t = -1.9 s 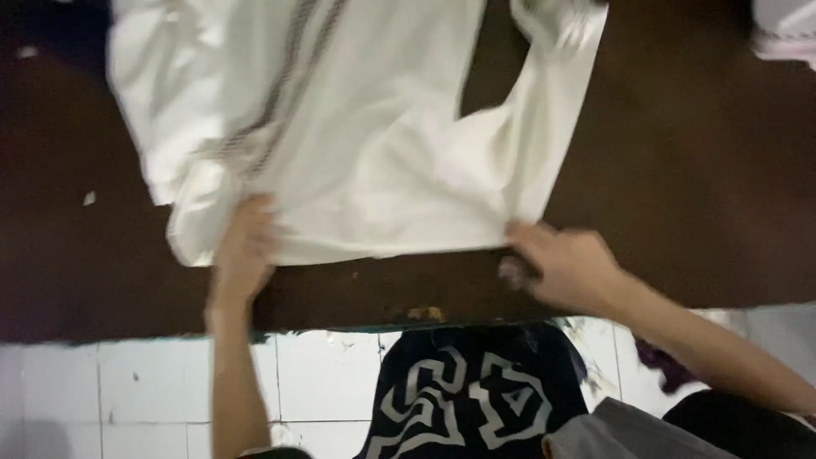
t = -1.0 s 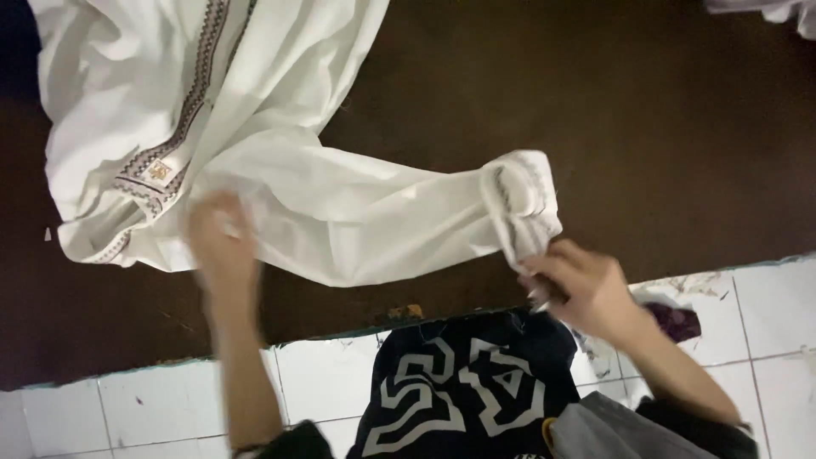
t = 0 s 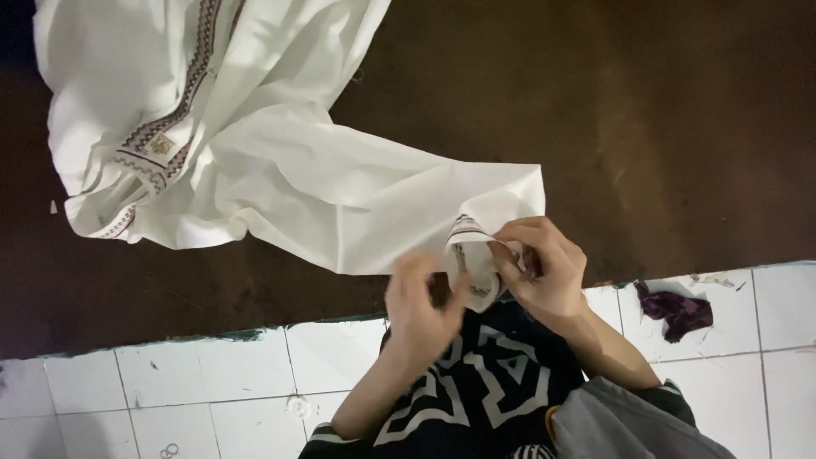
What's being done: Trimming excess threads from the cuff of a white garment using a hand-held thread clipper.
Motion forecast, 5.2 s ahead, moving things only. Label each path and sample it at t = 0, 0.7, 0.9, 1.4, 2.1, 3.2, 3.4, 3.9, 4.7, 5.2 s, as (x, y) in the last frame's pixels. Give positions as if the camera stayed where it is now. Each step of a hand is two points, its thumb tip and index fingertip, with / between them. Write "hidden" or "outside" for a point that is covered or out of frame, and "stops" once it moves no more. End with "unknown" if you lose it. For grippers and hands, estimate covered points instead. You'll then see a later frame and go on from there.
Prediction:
thread clipper: (529, 263) (738, 230) hidden hidden hidden (502, 308) (503, 310) (509, 311) (555, 328) (550, 319)
left hand: (470, 276)/(440, 260) (453, 261)/(455, 245) (458, 264)/(460, 250) (449, 272)/(450, 261) (466, 284)/(466, 276) (472, 302)/(476, 294) (470, 300)/(476, 296) (468, 299)/(476, 271) (435, 254)/(452, 261) (436, 277)/(442, 241)
right hand: (494, 243)/(498, 235) (730, 220)/(714, 211) (539, 251)/(548, 212) (787, 234)/(751, 249) (482, 271)/(467, 268) (499, 322)/(503, 312) (496, 321)/(501, 310) (503, 318)/(505, 306) (534, 298)/(530, 299) (519, 300)/(516, 282)

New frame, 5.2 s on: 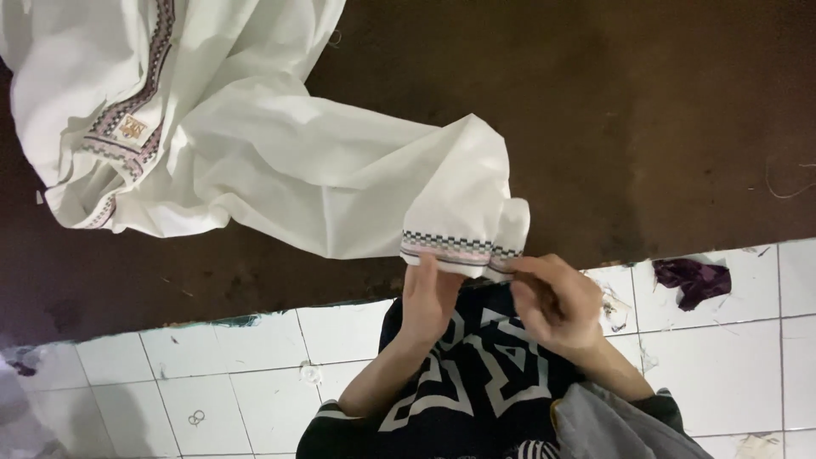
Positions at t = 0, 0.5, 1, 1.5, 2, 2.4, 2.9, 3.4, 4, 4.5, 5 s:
thread clipper: (548, 301) (531, 293) (512, 282) (514, 265) (513, 267) (512, 269) (515, 266) (515, 268) (508, 264) (512, 277) (509, 274)
left hand: (428, 256)/(435, 217) (486, 257)/(465, 219) (464, 254)/(428, 211) (469, 261)/(434, 219) (473, 260)/(435, 215) (458, 243)/(434, 209) (467, 259)/(430, 214) (463, 253)/(426, 211) (473, 262)/(429, 215) stops
right hand: (516, 280)/(512, 261) (499, 290)/(505, 261) (503, 294)/(514, 268) (502, 280)/(523, 266) (503, 274)/(521, 265) (497, 270)/(519, 263) (506, 269)/(520, 262) (506, 266)/(518, 260) (497, 277)/(516, 262) (503, 285)/(520, 272) (496, 281)/(516, 269)

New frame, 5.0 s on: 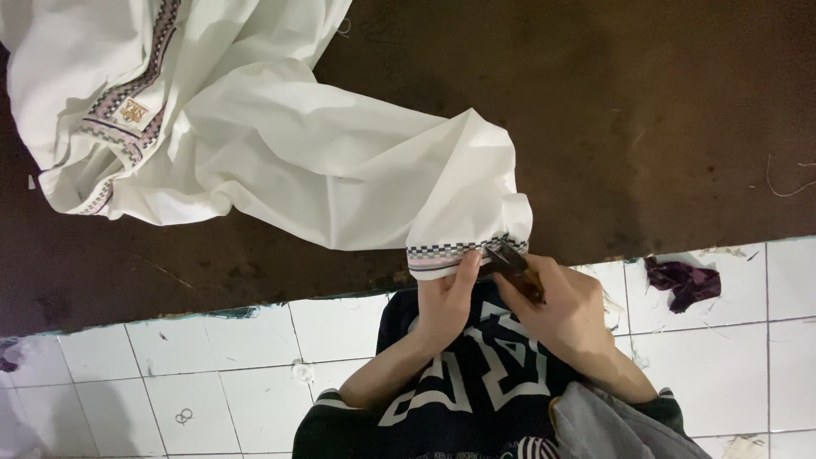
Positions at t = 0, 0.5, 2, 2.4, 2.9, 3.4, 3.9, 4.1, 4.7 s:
thread clipper: (514, 269) (551, 288) (535, 278) (547, 284) (561, 277) (534, 284) stops
left hand: (479, 257)/(431, 210) (483, 262)/(465, 217) (490, 273)/(481, 223) (497, 286)/(503, 258) (480, 266)/(474, 215) (483, 271)/(494, 254) (480, 270)/(495, 251) (479, 273)/(490, 252) (474, 274)/(484, 251)
right hand: (501, 276)/(521, 264) (546, 297)/(538, 271) (515, 285)/(537, 270) (519, 281)/(524, 249) (532, 271)/(549, 248) (508, 298)/(537, 280) (506, 292)/(526, 273) stops

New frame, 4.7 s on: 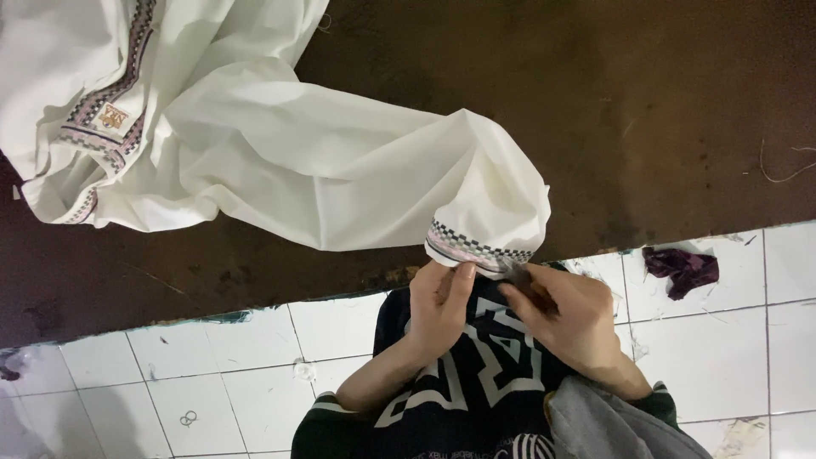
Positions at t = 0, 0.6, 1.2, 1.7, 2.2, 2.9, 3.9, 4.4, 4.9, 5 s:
thread clipper: (527, 284) (529, 277) (524, 273) (516, 264) (510, 253) (508, 246) (515, 245) (578, 269) (539, 278) (547, 282)
left hand: (465, 271)/(475, 247) (465, 267)/(468, 245) (463, 268)/(467, 245) (481, 265)/(484, 235) (479, 256)/(476, 218) (482, 251)/(484, 243) (469, 250)/(472, 224) (462, 254)/(464, 230) (474, 258)/(477, 235) (472, 260)/(475, 237)
right hand: (503, 291)/(524, 268) (508, 287)/(529, 269) (505, 285)/(520, 267) (496, 279)/(513, 261) (492, 272)/(501, 248) (499, 258)/(509, 235) (536, 259)/(505, 290) (618, 250)/(551, 270) (509, 250)/(507, 244) (511, 258)/(506, 255)

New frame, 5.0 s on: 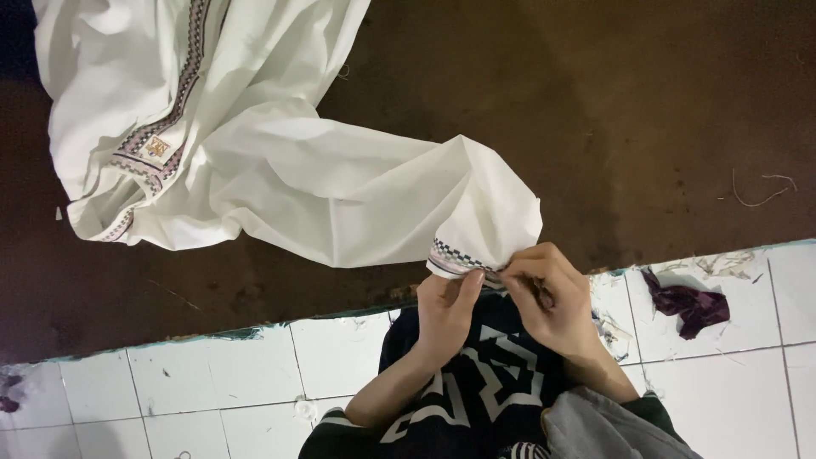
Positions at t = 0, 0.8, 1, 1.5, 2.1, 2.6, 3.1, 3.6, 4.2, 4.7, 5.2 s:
thread clipper: (539, 293) hidden hidden hidden (544, 285) (489, 283) (488, 283) (493, 281) (489, 281) (478, 267) (477, 268)
left hand: (473, 281)/(475, 259) (477, 269)/(487, 256) (477, 272)/(493, 274) (400, 261)/(417, 267) (442, 271)/(416, 227) (433, 283)/(433, 244) (434, 286)/(433, 255) (437, 284)/(437, 253) (434, 274)/(456, 269) (450, 273)/(451, 305) (451, 279)/(469, 260)
right hand: (506, 272)/(502, 268) (534, 294)/(536, 319) (528, 277)/(522, 294) (619, 271)/(608, 275) (521, 296)/(533, 262) (473, 288)/(486, 271) (479, 288)/(488, 273) (480, 290)/(492, 273) (472, 287)/(485, 268) (477, 281)/(480, 253) (475, 286)/(478, 254)

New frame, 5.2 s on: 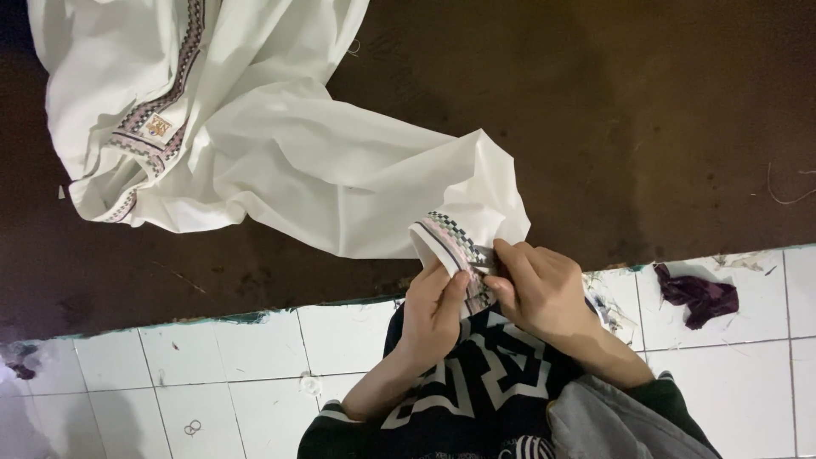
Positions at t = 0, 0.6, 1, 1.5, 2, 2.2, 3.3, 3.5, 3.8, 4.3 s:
thread clipper: (490, 261) (516, 273) (512, 269) (515, 256) (535, 288) (497, 289) (489, 285) (496, 335) (507, 280) (509, 301)
left hand: (462, 273)/(481, 253) (466, 272)/(486, 265) (465, 273)/(479, 251) (469, 277)/(486, 261) (471, 275)/(483, 248) (476, 276)/(487, 246) (471, 257)/(477, 258) (429, 244)/(437, 256) (439, 249)/(447, 257) (444, 255)/(436, 226)
right hand: (487, 281)/(491, 247) (500, 278)/(513, 252) (499, 277)/(513, 257) (522, 269)/(509, 255) (497, 277)/(511, 251) (499, 265)/(487, 257) (482, 276)/(484, 271) (482, 347)/(492, 328) (486, 286)/(492, 264) (488, 325)/(503, 297)

